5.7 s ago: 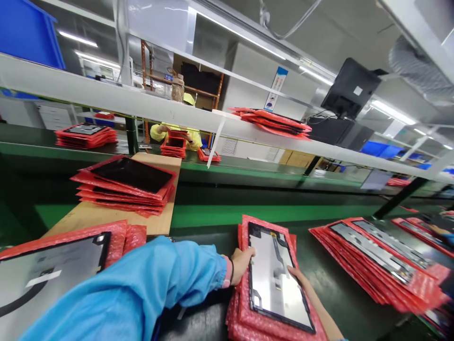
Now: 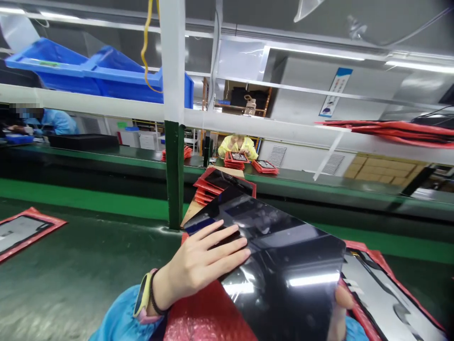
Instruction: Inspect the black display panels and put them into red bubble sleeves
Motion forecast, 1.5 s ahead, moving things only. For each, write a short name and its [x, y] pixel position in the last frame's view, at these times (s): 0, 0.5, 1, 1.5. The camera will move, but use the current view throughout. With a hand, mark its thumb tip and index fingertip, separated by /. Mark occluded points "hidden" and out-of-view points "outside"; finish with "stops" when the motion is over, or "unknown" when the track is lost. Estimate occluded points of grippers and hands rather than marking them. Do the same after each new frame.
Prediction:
black display panel: [273, 265] [263, 248] [279, 247] [234, 227]
left hand: [229, 264]/[251, 258] outside [220, 223]/[217, 232] [182, 213]/[185, 208]

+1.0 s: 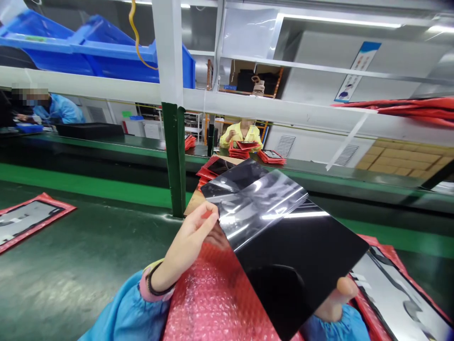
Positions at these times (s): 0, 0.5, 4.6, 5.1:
black display panel: [284, 242] [233, 218] [153, 264] [203, 267]
left hand: [221, 214]/[217, 223] [179, 201]/[183, 197] outside/[188, 209] [133, 235]/[180, 190]

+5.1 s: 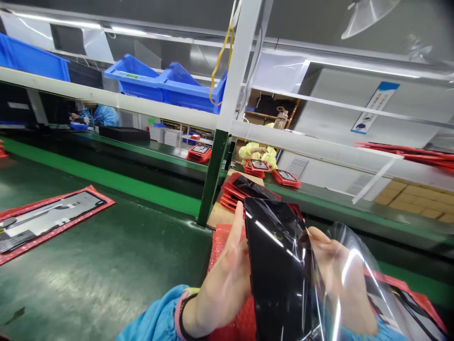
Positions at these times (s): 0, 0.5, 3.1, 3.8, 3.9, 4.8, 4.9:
black display panel: [280, 270] [288, 291] hidden [167, 259] stops
red bubble sleeve: [231, 279] [231, 279] hidden [167, 260] stops
black display panel: hidden hidden [244, 300] [254, 299] [254, 299] [279, 267] [281, 226]
left hand: [233, 237]/[240, 206] [243, 229]/[249, 207] unknown
right hand: [318, 242]/[315, 235] [306, 244]/[307, 228] [307, 284]/[292, 263] [295, 310]/[310, 325] [296, 306]/[309, 318] [363, 280]/[329, 276] [390, 286]/[337, 263]

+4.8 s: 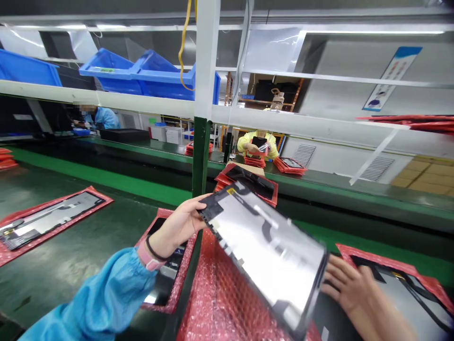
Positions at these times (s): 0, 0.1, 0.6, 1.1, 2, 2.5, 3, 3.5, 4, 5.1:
black display panel: [264, 254] [268, 213] [265, 221] [262, 254] [234, 220] [235, 222] [242, 233] [245, 235] [241, 226] [251, 227]
blue pen: hidden hidden hidden hidden [393, 295] [337, 255] [308, 270] [331, 270] [327, 262] [315, 261]
left hand: [210, 209]/[217, 198] [213, 215]/[218, 198] [221, 248]/[231, 228] [241, 240]/[248, 214] [219, 212]/[219, 193] [222, 214]/[222, 195] [230, 220]/[228, 202] [228, 221]/[226, 200] [223, 216]/[221, 195] [236, 224]/[235, 202]
right hand: [350, 264]/[317, 261] [379, 269]/[323, 247] [312, 229]/[312, 210] [324, 258]/[311, 246] [346, 267]/[339, 248] [319, 227]/[297, 236] [275, 243]/[289, 266] [298, 242]/[304, 263] [296, 227]/[285, 222] [279, 231]/[279, 235]

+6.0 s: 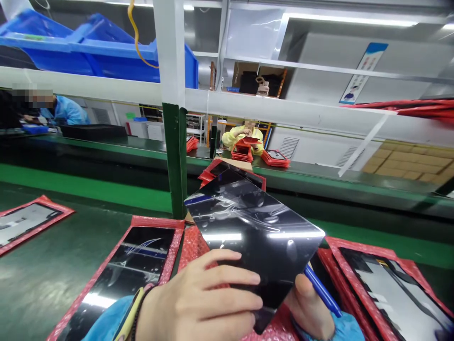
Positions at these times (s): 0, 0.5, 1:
black display panel: [255, 237] [274, 236] [222, 217]
blue pen: [331, 289] [346, 302] [294, 291]
left hand: [244, 318]/[258, 324] [206, 211]/[204, 217] [155, 205]/[161, 200]

